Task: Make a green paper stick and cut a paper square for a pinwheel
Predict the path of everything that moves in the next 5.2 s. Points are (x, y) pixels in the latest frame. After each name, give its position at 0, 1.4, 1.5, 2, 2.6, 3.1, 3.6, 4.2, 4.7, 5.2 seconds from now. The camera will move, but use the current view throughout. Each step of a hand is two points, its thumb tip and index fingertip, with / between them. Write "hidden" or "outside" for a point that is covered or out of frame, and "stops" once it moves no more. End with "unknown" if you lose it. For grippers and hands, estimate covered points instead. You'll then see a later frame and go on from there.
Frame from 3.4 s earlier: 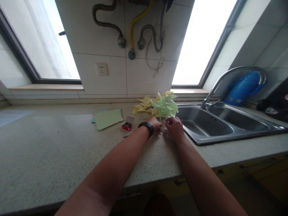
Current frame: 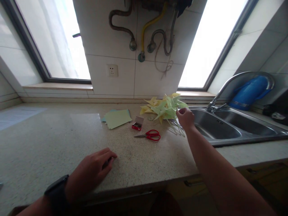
right hand: (177, 110)/(180, 108) (173, 113)/(175, 110) (172, 113)/(174, 110) (173, 112)/(176, 110) (173, 113)/(176, 111) (179, 110)/(183, 108) (154, 121)/(154, 117) (151, 134)/(151, 130) (138, 128)/(137, 123) (115, 128)/(115, 123)

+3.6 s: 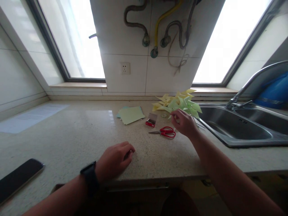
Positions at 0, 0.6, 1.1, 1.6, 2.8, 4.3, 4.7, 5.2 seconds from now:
light green paper square: hidden hidden hidden hidden (127, 116) (124, 117) (121, 121) (121, 121)
right hand: (169, 118)/(169, 114) (165, 131)/(165, 127) (153, 125)/(152, 119) (129, 124)/(129, 119) (133, 119)/(134, 115) (132, 116)/(133, 111) (131, 117)/(132, 112) (130, 123)/(129, 118)

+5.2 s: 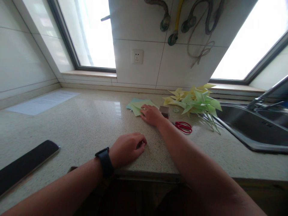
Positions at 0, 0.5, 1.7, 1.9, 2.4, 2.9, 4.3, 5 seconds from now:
light green paper square: (143, 107) (143, 106) (141, 105) (143, 105) (158, 136) (158, 145) (158, 145) (156, 143)
left hand: (144, 145)/(146, 146) (143, 145)/(146, 146) (143, 144)/(145, 145) (146, 146)/(145, 144) (143, 138)/(142, 134) (151, 159)/(159, 149) (148, 159)/(157, 146) (149, 156)/(156, 144)
right hand: (141, 116)/(140, 110) (140, 115)/(140, 110) (142, 111)/(142, 107) (145, 106)/(146, 102) (160, 155)/(158, 155) (164, 181)/(161, 177) (171, 188)/(160, 177) (168, 186)/(160, 172)

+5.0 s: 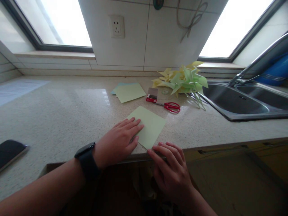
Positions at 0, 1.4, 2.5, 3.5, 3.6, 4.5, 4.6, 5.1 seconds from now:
left hand: (138, 138)/(145, 126) (143, 143)/(150, 133) (143, 144)/(150, 133) (141, 145)/(149, 137) (142, 149)/(149, 142) (129, 160)/(147, 151) stops
right hand: (158, 162)/(149, 152) (157, 161)/(148, 151) (155, 159)/(148, 146) (159, 156)/(151, 147) stops

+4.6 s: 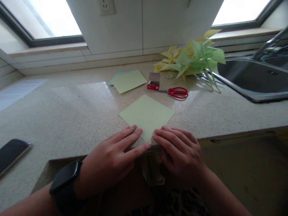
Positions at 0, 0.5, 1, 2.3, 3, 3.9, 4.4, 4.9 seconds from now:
light green paper square: (147, 115) (147, 115) (146, 115) (146, 114) (146, 115) (146, 115) (145, 114) (137, 117)
left hand: (130, 152)/(149, 145) (130, 152)/(149, 145) (131, 150)/(149, 144) (132, 152)/(145, 139) stops
right hand: (162, 147)/(153, 138) (162, 147)/(154, 138) (162, 147)/(153, 138) (159, 149)/(148, 140) (159, 148)/(148, 141) (159, 150)/(148, 143) (156, 147)/(148, 134) (160, 157)/(150, 141)

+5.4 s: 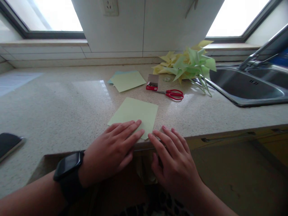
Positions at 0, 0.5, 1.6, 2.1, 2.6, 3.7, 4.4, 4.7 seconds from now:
left hand: (131, 148)/(145, 133) (130, 147)/(147, 129) (130, 148)/(144, 126) (131, 148)/(144, 127) (132, 149)/(142, 124) (130, 146)/(144, 125) stops
right hand: (157, 152)/(148, 135) (154, 153)/(147, 137) (152, 149)/(144, 134) (151, 148)/(144, 132) (152, 148)/(145, 134) (154, 149)/(146, 135) (151, 146)/(144, 130) (148, 144)/(142, 127)

